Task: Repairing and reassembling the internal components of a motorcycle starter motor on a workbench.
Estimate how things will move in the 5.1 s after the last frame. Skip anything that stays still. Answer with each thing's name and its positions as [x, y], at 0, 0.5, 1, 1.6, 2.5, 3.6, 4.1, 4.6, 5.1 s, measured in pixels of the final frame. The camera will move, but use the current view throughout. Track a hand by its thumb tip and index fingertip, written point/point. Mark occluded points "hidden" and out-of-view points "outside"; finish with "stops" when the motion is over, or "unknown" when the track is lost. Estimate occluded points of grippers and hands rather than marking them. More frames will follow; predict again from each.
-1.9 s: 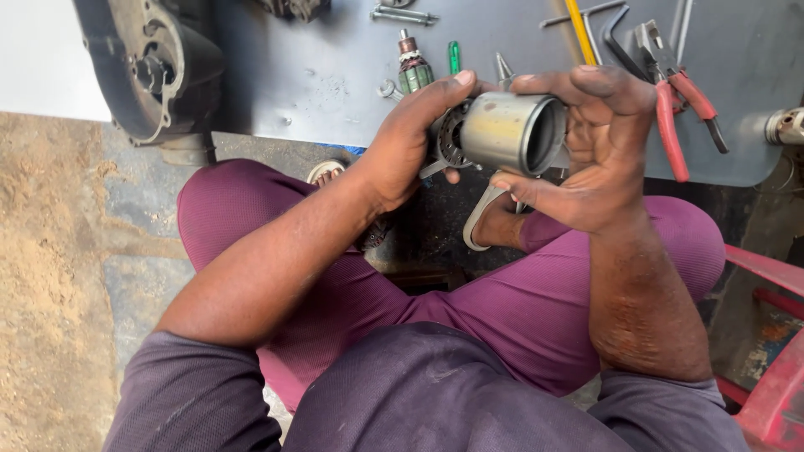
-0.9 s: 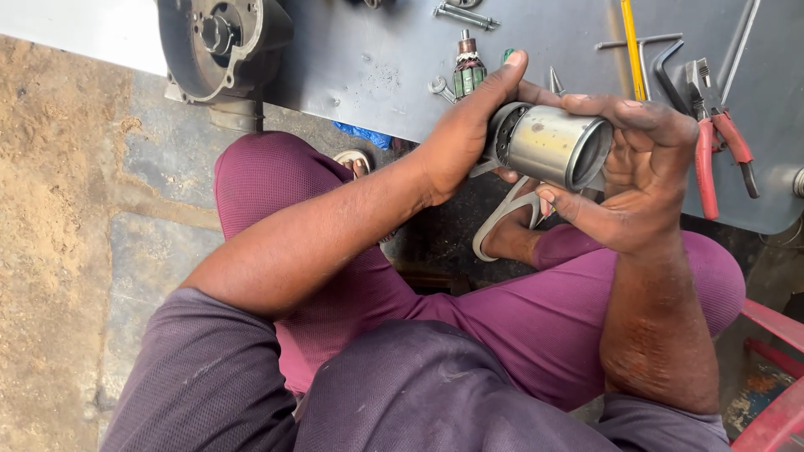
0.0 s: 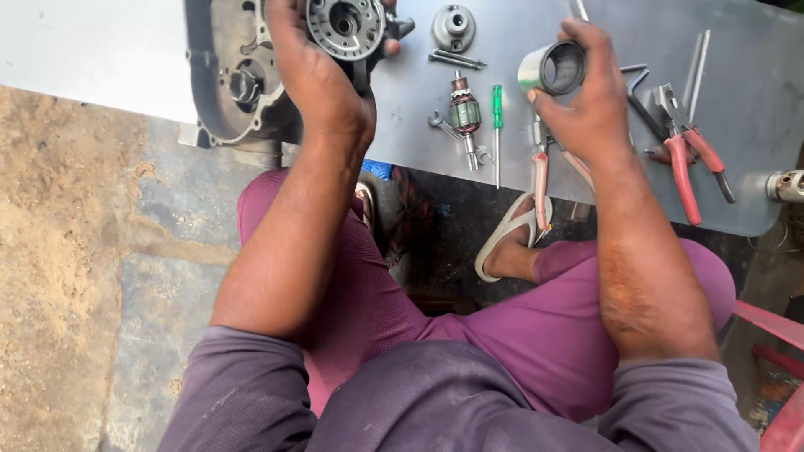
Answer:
cylindrical metal motor housing: [553, 70] [543, 48] [543, 48] [543, 48] [543, 48] [543, 48] [543, 48] [543, 48] [540, 58]
round brush holder end bracket: [345, 21] [386, 55] [444, 99] [471, 120] [492, 134] [478, 144] [458, 118] [450, 111] [433, 99]
green armature with splined shaft: [465, 114] [472, 102] [498, 119] [539, 124] [565, 146] [507, 146] [494, 102] [472, 103] [450, 88]
left hand: outside outside [407, 32]/[475, 64] [451, 58]/[499, 91] [473, 75]/[524, 103] [461, 80]/[511, 116] [444, 61]/[489, 83] [432, 53]/[475, 78] [391, 40]/[457, 60]
right hand: [535, 94]/[575, 31] [455, 130]/[486, 80] [493, 148]/[518, 88] [530, 159]/[541, 121] [549, 183]/[569, 152] [507, 179]/[544, 110] [524, 93]/[552, 53] [492, 109]/[519, 70] [514, 83]/[561, 22]

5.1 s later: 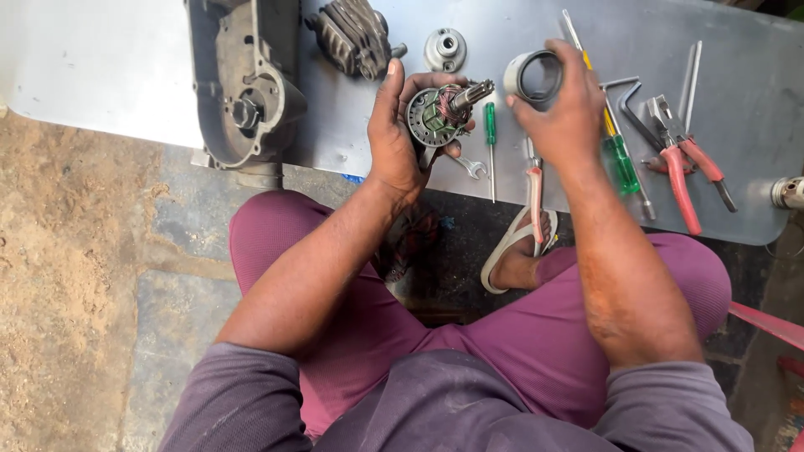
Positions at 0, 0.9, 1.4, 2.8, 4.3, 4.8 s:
cylindrical metal motor housing: [534, 77] [564, 131] [521, 149] [494, 163] [501, 137] [494, 136]
round brush holder end bracket: [431, 118] [460, 146] [466, 150] [449, 155] [450, 145] [449, 143]
green armature with splined shaft: [446, 109] [483, 145] [478, 150] [519, 165] [526, 124] [533, 118]
left hand: [390, 65]/[453, 82] [440, 88]/[489, 119] [444, 93]/[494, 126] [423, 94]/[483, 139] [474, 147]/[480, 115] [474, 143]/[478, 111]
right hand: [510, 101]/[553, 43] [551, 172]/[600, 76] [512, 183]/[539, 100] [480, 200]/[515, 117] [488, 222]/[574, 99] [487, 220]/[533, 117]

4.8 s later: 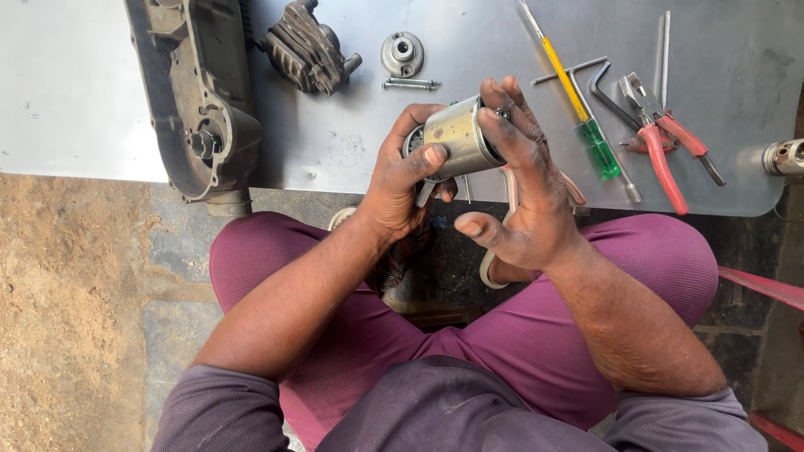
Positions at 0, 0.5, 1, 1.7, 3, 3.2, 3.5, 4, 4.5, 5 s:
cylindrical metal motor housing: [460, 139] [458, 137] [457, 139] [459, 136] [477, 154] [481, 157] [483, 157] [466, 155] [464, 152] [455, 141]
round brush holder end bracket: [417, 151] [415, 147] [411, 148] [409, 147] [421, 159] [423, 160] [428, 162] [429, 176] stops
green armature with splined shaft: [499, 116] [495, 117] [491, 118] [487, 119] [497, 145] [497, 149] [491, 142] [483, 130] [475, 125] [467, 123]
left hand: [437, 149]/[447, 114] [436, 146]/[441, 112] [433, 145]/[438, 113] [430, 146]/[437, 114] [445, 160]/[447, 130] [450, 161]/[452, 133] [451, 158]/[455, 136] [436, 155]/[446, 129] [435, 149]/[447, 123] [423, 144]/[441, 120]
right hand: [457, 226]/[487, 119] [507, 238]/[476, 135] [471, 253]/[486, 128] [496, 233]/[487, 150] [479, 200]/[505, 124] [485, 194]/[506, 132] [475, 185]/[510, 128] [456, 217]/[495, 136] [443, 233]/[497, 142] [486, 235]/[507, 168]

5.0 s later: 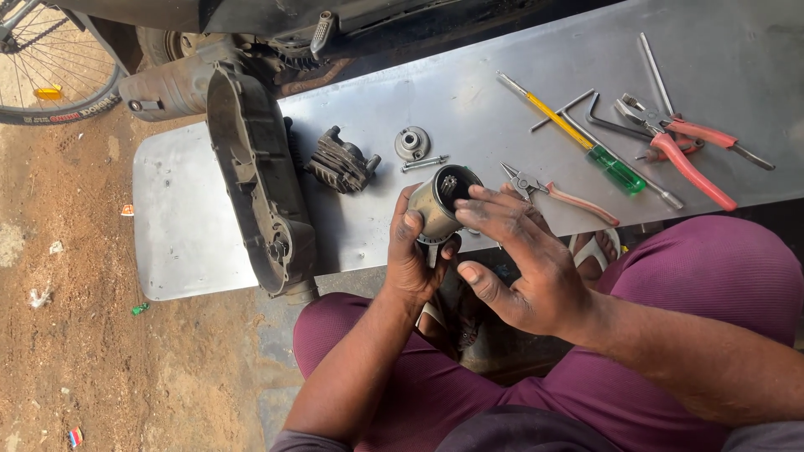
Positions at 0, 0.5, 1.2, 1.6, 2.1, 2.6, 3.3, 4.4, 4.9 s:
cylindrical metal motor housing: [443, 202] [440, 200] [435, 199] [436, 204] [437, 207] [435, 207] [455, 224] [470, 226] [475, 232]
green armature with splined shaft: [448, 186] [440, 182] [439, 181] [434, 186] [432, 193] [427, 194] [458, 216] [501, 209] [478, 230]
left hand: [409, 212]/[435, 188] [400, 211]/[431, 189] [397, 213]/[423, 188] [395, 216]/[426, 190] [391, 220]/[424, 191] [388, 219]/[424, 190] [412, 232]/[441, 198] [449, 231]/[454, 211] [423, 213]/[463, 207]
right hand: [464, 273]/[466, 215] [459, 268]/[456, 225] [452, 272]/[444, 241] [459, 273]/[455, 251] [469, 277]/[468, 252] [474, 278]/[473, 255] [490, 262]/[502, 196] [502, 258]/[485, 231] [478, 270]/[467, 203]

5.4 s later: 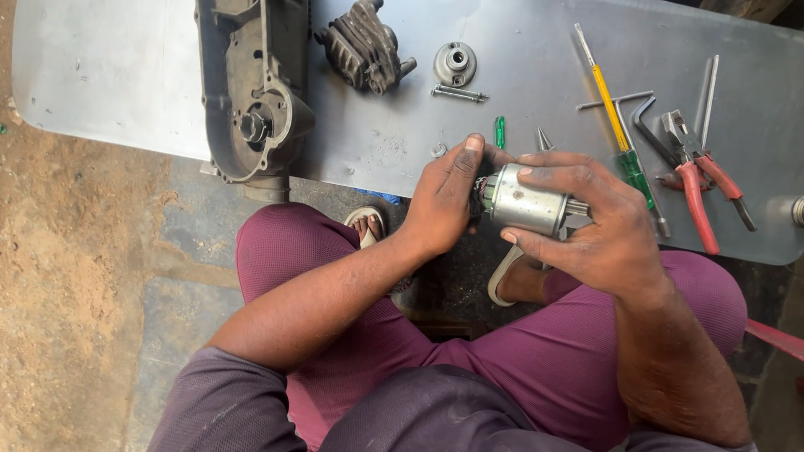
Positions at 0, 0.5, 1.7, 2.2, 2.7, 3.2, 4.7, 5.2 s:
cylindrical metal motor housing: [529, 201] [527, 201] [503, 202] [504, 205] [499, 146] [563, 164] [522, 201] [378, 106]
round brush holder end bracket: [477, 196] [478, 193] [473, 196] [475, 202] [466, 181] [534, 213] [480, 203] [383, 152]
green armature with splined shaft: [528, 200] [525, 201] [537, 210] [540, 210] [523, 132] [596, 122] [529, 202] [378, 106]
left hand: [472, 140]/[507, 167] [465, 148]/[500, 160] [455, 142]/[509, 163] [465, 156]/[505, 144] [466, 123]/[497, 118] [523, 237]/[530, 115] [472, 205]/[521, 153] [320, 75]/[386, 67]
right hand: [507, 236]/[527, 175] [501, 236]/[519, 174] [504, 239]/[499, 180] [504, 243]/[503, 180] [506, 195]/[590, 134] [519, 210]/[625, 145] [504, 235]/[554, 224] [548, 144]/[554, 129]

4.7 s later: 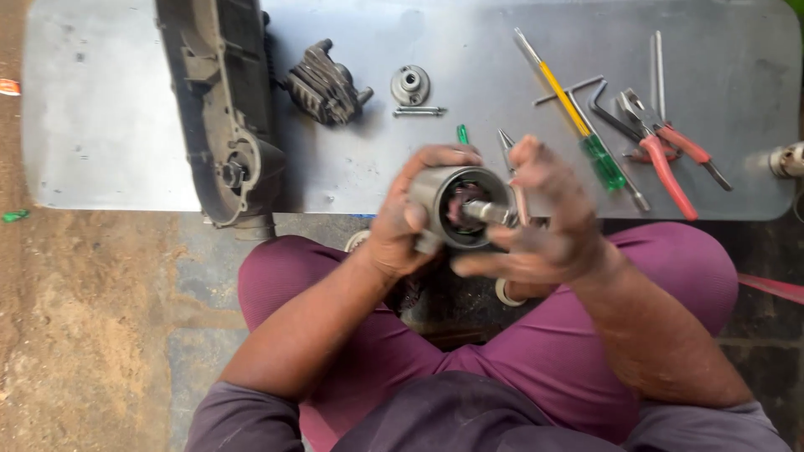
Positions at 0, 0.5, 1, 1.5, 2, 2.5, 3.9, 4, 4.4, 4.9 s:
cylindrical metal motor housing: [462, 207] [321, 146] [354, 141] [407, 156] [387, 144] [348, 134] [353, 131] [354, 130] stops
round brush holder end bracket: [425, 216] [335, 185] [353, 180] [389, 190] [382, 175] [348, 172] [338, 165] stops
green armature with splined shaft: [469, 207] [321, 146] [356, 137] [412, 154] [389, 143] [350, 131] [360, 124] [362, 124] stops
round silver end cap: [410, 84] [410, 84] [410, 86] [525, 95] [545, 98] [509, 116] [435, 52] stops
small metal washer: hidden hidden hidden [420, 85] [420, 85] [420, 85] hidden hidden hidden [465, 34]
left hand: [412, 219]/[458, 164] [263, 129]/[322, 111] [302, 122]/[346, 109] [360, 126]/[402, 123] [340, 116]/[383, 110] [291, 114]/[334, 102] [298, 113]/[343, 99] [299, 111]/[344, 98] stops
right hand: [457, 241]/[484, 224] [494, 150]/[496, 135] [397, 105]/[415, 64] [555, 92]/[517, 58] [543, 99]/[532, 72] [510, 116]/[503, 94] [440, 92]/[443, 81] [437, 94]/[438, 80] [436, 97]/[436, 89] [475, 39]/[485, 23]

